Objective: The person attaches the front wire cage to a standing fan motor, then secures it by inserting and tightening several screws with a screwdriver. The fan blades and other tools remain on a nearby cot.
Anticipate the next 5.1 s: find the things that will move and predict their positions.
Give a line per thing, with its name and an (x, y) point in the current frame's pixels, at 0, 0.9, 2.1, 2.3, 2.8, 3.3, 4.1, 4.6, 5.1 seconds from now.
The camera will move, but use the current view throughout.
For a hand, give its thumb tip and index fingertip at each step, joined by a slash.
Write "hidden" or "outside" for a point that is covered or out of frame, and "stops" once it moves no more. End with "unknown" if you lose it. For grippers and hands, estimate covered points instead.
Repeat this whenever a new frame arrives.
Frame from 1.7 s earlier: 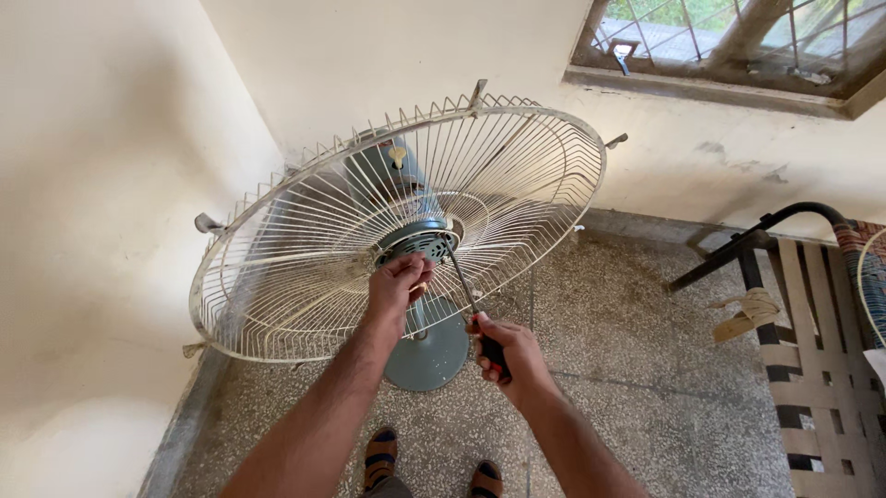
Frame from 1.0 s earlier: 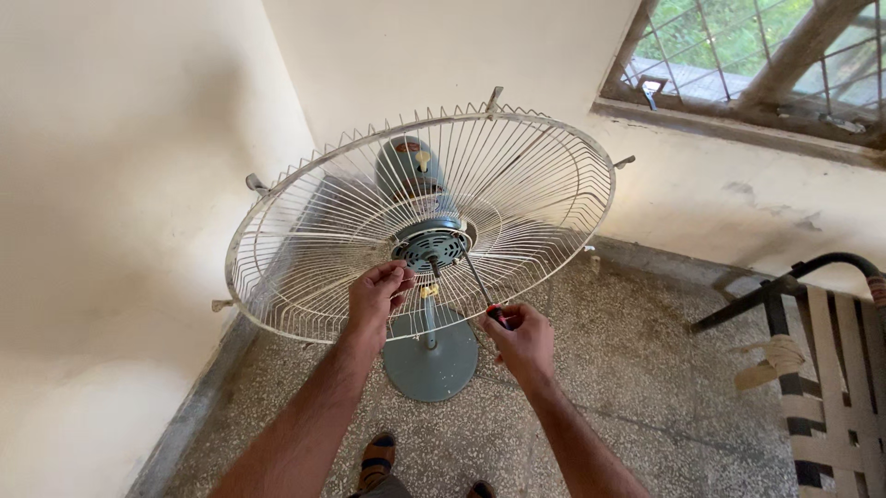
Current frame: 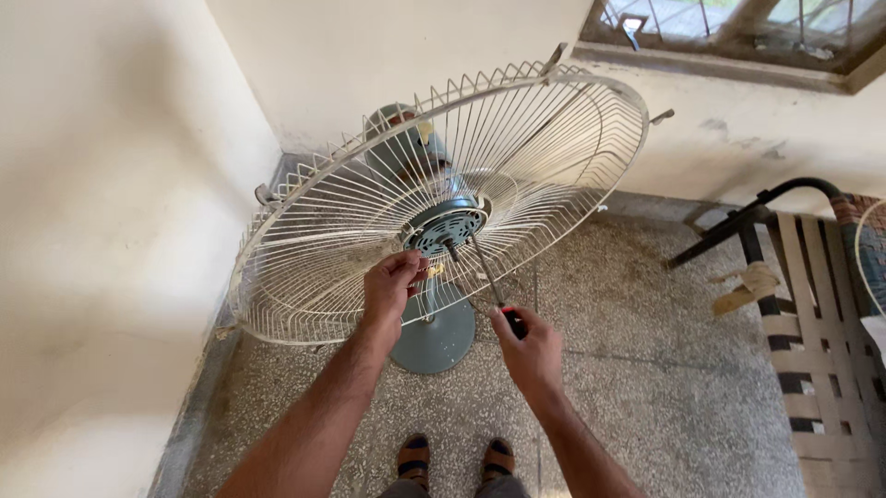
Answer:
red and black screwdriver: (503, 306) (457, 325) (443, 336) stops
right hand: (493, 313)/(501, 314) (452, 340)/(460, 334) (445, 332)/(433, 347) (441, 340)/(441, 349) (442, 342)/(438, 350) (446, 333)/(436, 350) (435, 338)/(436, 344) (435, 338)/(450, 335) (438, 342)/(437, 350)

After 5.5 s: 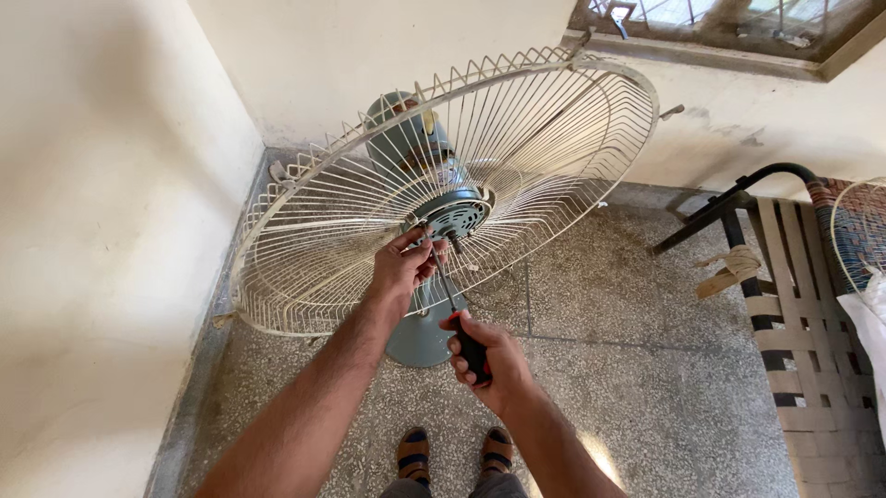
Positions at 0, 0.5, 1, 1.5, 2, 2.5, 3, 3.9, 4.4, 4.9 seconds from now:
red and black screwdriver: (457, 315) (458, 313) (454, 314) (474, 321) (508, 329) (501, 316) (502, 315) (497, 317) (498, 316) (507, 308)
left hand: (428, 245)/(429, 231) (429, 242)/(429, 230) (428, 241)/(430, 229) (445, 253)/(446, 247) (482, 279)/(481, 265) (476, 269)/(473, 251) (475, 269)/(474, 248) (475, 265)/(473, 250) (474, 266)/(472, 249) (473, 266)/(462, 249)
right hand: (467, 313)/(445, 323) (469, 320)/(455, 330) (463, 322)/(447, 333) (470, 338)/(477, 339) (514, 343)/(512, 343) (502, 332)/(507, 326) (496, 336)/(511, 322) (496, 333)/(503, 327) (510, 322)/(495, 329) (512, 312)/(505, 330)

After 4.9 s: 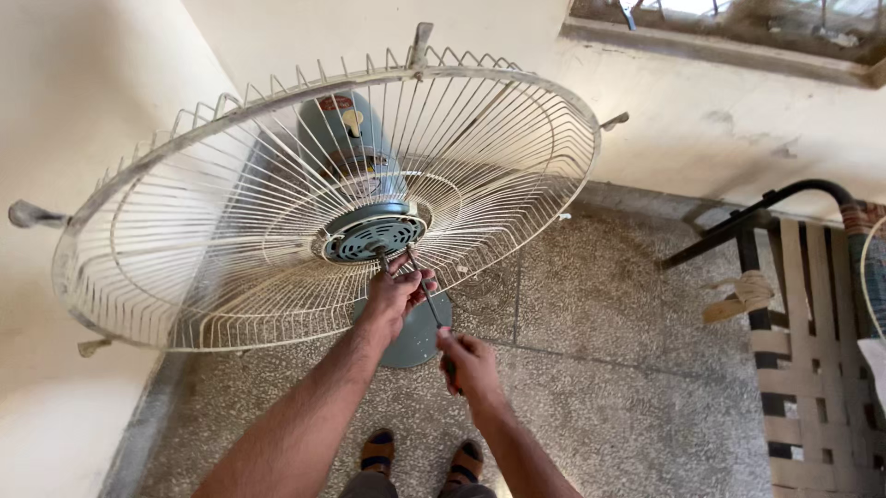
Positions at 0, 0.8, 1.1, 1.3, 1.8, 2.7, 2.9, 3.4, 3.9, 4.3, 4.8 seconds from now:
left hand: (414, 276)/(408, 255) (415, 284)/(400, 252) (420, 286)/(405, 251) (420, 286)/(404, 251) (423, 296)/(407, 253) (418, 288)/(412, 264) (420, 292)/(424, 269) (418, 287)/(427, 276) (420, 288)/(424, 273) (422, 294)/(418, 266) (428, 293)/(428, 277)
right hand: (443, 332)/(437, 350) (441, 342)/(442, 338) (428, 355)/(446, 345) (439, 347)/(445, 344) (423, 355)/(444, 348) (437, 347)/(440, 344) (447, 341)/(443, 339) (449, 343)/(442, 345) (436, 348)/(445, 346) (431, 356)/(449, 349) (443, 346)/(453, 344)

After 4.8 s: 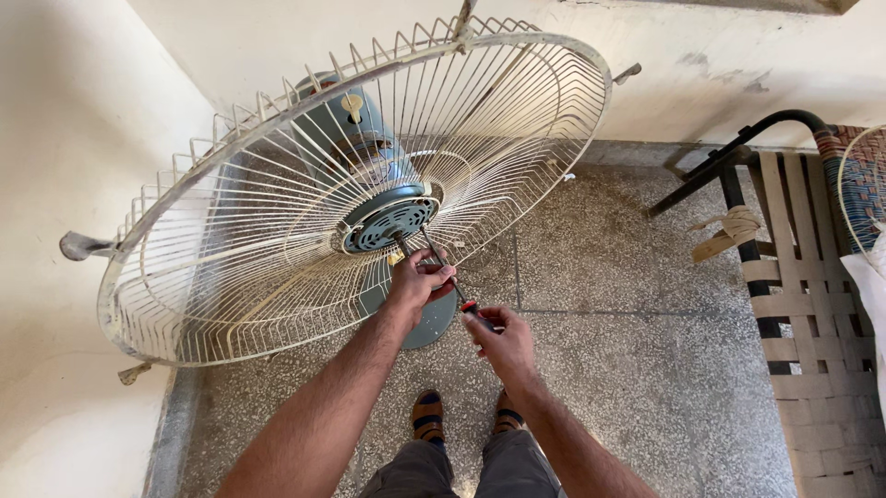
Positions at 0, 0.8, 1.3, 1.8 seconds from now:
left hand: (449, 272)/(445, 256) (447, 263)/(446, 253) (439, 262)/(439, 249) (438, 258)/(440, 250)

